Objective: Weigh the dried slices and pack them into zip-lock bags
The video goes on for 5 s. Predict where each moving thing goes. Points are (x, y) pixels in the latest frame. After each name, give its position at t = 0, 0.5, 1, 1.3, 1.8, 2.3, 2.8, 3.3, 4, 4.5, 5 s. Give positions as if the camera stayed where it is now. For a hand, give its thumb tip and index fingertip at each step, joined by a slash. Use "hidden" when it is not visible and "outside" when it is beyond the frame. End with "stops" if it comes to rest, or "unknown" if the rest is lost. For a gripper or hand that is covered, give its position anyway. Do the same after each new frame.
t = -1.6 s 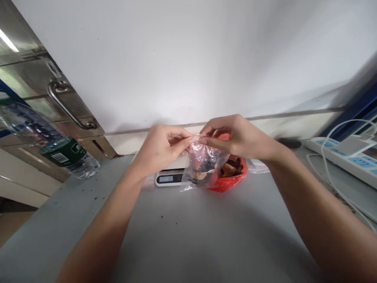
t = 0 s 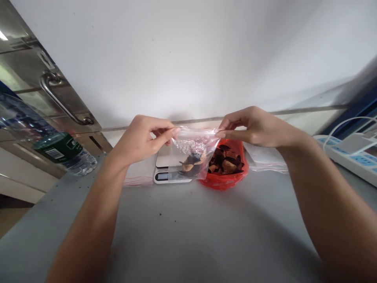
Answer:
clear zip-lock bag of dried slices: (193, 153) (206, 172) (278, 116) (252, 139) stops
handful of brown dried slices: hidden hidden hidden hidden hidden hidden (205, 155) (204, 154) (170, 147) (168, 153) (168, 152)
left hand: (178, 131)/(173, 145) (214, 136)/(207, 146) (218, 155)/(219, 159) (231, 192)/(230, 168) (192, 161)/(190, 161) (152, 164)/(154, 165) (160, 161)/(162, 156) (161, 161)/(163, 155) (152, 158)/(156, 150) stops
right hand: (215, 137)/(221, 140) (209, 164)/(204, 172) (277, 120)/(261, 114) (253, 143)/(246, 143) (208, 150)/(205, 156) (210, 165)/(212, 161) (208, 161)/(204, 160) (209, 158)/(205, 163) (168, 154)/(167, 152) (165, 148)/(166, 149) (211, 158)/(216, 158)

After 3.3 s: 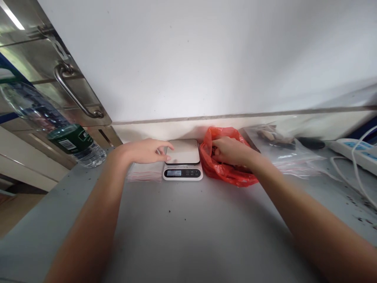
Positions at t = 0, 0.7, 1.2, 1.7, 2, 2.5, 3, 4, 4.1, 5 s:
handful of brown dried slices: (216, 152) (177, 144) (174, 149) stops
pale dried slice with dark rind: hidden hidden hidden hidden hidden (222, 143) (232, 144) (184, 142) stops
left hand: (172, 157)/(172, 151) (162, 153)/(165, 145) (162, 153)/(164, 144) (163, 154)/(164, 145) stops
right hand: (220, 157)/(216, 161) (178, 151)/(176, 148) (176, 144)/(175, 146) (222, 157)/(229, 157) (219, 158)/(222, 158) (222, 149)/(221, 154) (226, 142)/(226, 148) (185, 140)/(185, 143) (190, 140)/(193, 138) (220, 158)/(224, 153)

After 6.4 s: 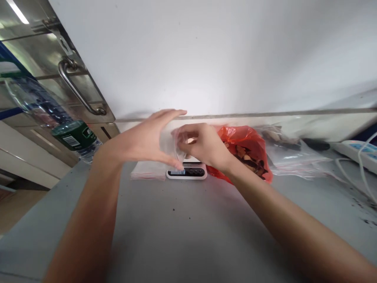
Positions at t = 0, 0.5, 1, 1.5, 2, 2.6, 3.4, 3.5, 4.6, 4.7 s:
clear zip-lock bag: (171, 146) (170, 141) (147, 157) (148, 160) (148, 158) (149, 155) (157, 157) (159, 153) (201, 153) (194, 145)
handful of brown dried slices: (182, 148) (182, 148) (182, 148) (182, 148) (182, 148) (180, 148) (160, 159) (159, 163) (196, 170) (189, 159)
pale dried slice with dark rind: hidden hidden (189, 142) (192, 146) (189, 131) (142, 160) (150, 164) (154, 165) (218, 174) (204, 157)
left hand: (186, 158)/(187, 116) (183, 157)/(179, 124) (168, 156)/(156, 140) (168, 165)/(162, 149) unknown
right hand: (182, 146)/(172, 141) (175, 140)/(177, 143) (187, 145)/(187, 138) (192, 154)/(187, 147) (188, 142)/(184, 135) (179, 146)/(174, 136) (171, 149)/(171, 137) (171, 137)/(176, 132) (211, 131)/(214, 120) (210, 132)/(212, 124)

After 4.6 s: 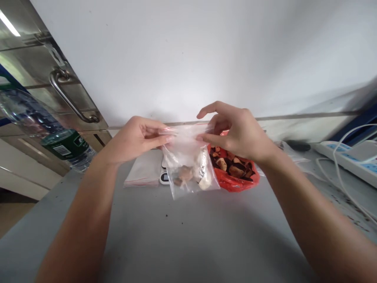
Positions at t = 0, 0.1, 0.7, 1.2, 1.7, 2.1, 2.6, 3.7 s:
clear zip-lock bag: (190, 159) (183, 152) (181, 157) (181, 158) (181, 157) (178, 159) (176, 150) (275, 141)
handful of brown dried slices: (185, 175) (178, 166) (174, 167) (174, 168) (173, 169) (167, 172) (167, 165) hidden
pale dried slice with dark rind: (204, 179) (191, 163) (189, 164) (189, 166) (187, 165) (182, 170) (180, 161) hidden
left hand: (176, 140)/(178, 139) (175, 135)/(176, 138) (180, 139)/(179, 143) (185, 138)/(183, 144) (181, 134)/(179, 141) (176, 136)/(173, 144) (158, 129)/(156, 137) (234, 173)/(233, 174)
right hand: (198, 139)/(200, 128) (197, 139)/(199, 131) (187, 146)/(194, 147) (187, 144)/(193, 148) (187, 143)/(194, 150) (185, 144)/(191, 151) (195, 141)/(206, 146) (296, 135)/(282, 125)

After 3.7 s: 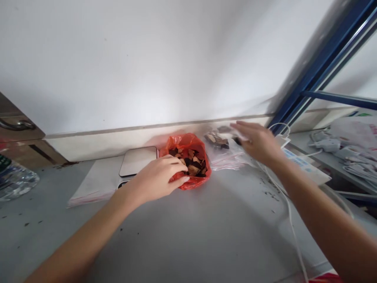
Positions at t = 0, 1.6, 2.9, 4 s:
handful of brown dried slices: hidden (177, 166) (152, 146) (138, 162)
left hand: (186, 174)/(187, 176) (108, 180)/(111, 180) (114, 175)/(115, 177) (113, 176)/(114, 175)
right hand: (233, 136)/(225, 128) (179, 170)/(181, 166) (149, 159)/(141, 151) (171, 159)/(173, 163)

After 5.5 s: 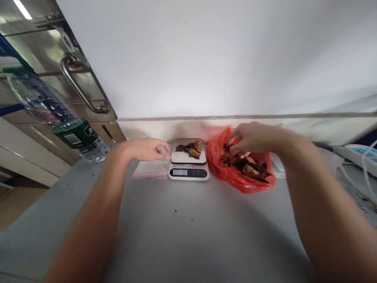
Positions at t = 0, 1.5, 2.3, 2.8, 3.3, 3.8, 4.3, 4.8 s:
clear zip-lock bag: (152, 166) (155, 153) (179, 144) (162, 145) (150, 151) (158, 153) (162, 157) (148, 153)
handful of brown dried slices: (190, 149) (190, 149) (190, 149) (190, 149) (190, 147) (192, 148) (183, 143) (144, 161)
left hand: (172, 158)/(167, 156) (161, 145)/(156, 146) (189, 174)/(189, 118) (181, 157)/(176, 128) (169, 158)/(165, 137) (176, 166)/(171, 144) (186, 163)/(180, 146) (169, 152)/(167, 138)

